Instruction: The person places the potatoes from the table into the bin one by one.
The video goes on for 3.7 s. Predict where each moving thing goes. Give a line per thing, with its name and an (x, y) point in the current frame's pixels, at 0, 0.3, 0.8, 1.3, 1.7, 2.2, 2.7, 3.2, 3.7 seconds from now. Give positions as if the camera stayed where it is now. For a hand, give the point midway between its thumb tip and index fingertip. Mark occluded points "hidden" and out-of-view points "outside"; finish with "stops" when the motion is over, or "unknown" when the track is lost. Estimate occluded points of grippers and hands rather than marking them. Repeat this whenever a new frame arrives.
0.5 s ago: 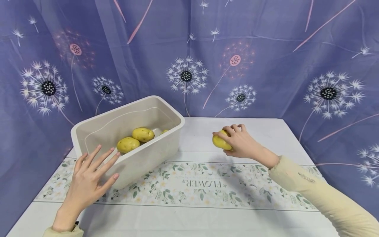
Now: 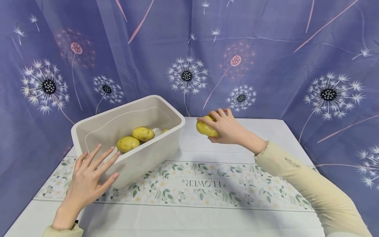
yellow potato: (207, 127) (195, 120) (175, 111) (160, 105) (150, 106) (152, 118) (153, 128) stops
right hand: (205, 129) (193, 122) (173, 114) (158, 107) (148, 108) (142, 102) (150, 100) (182, 106) (220, 134)

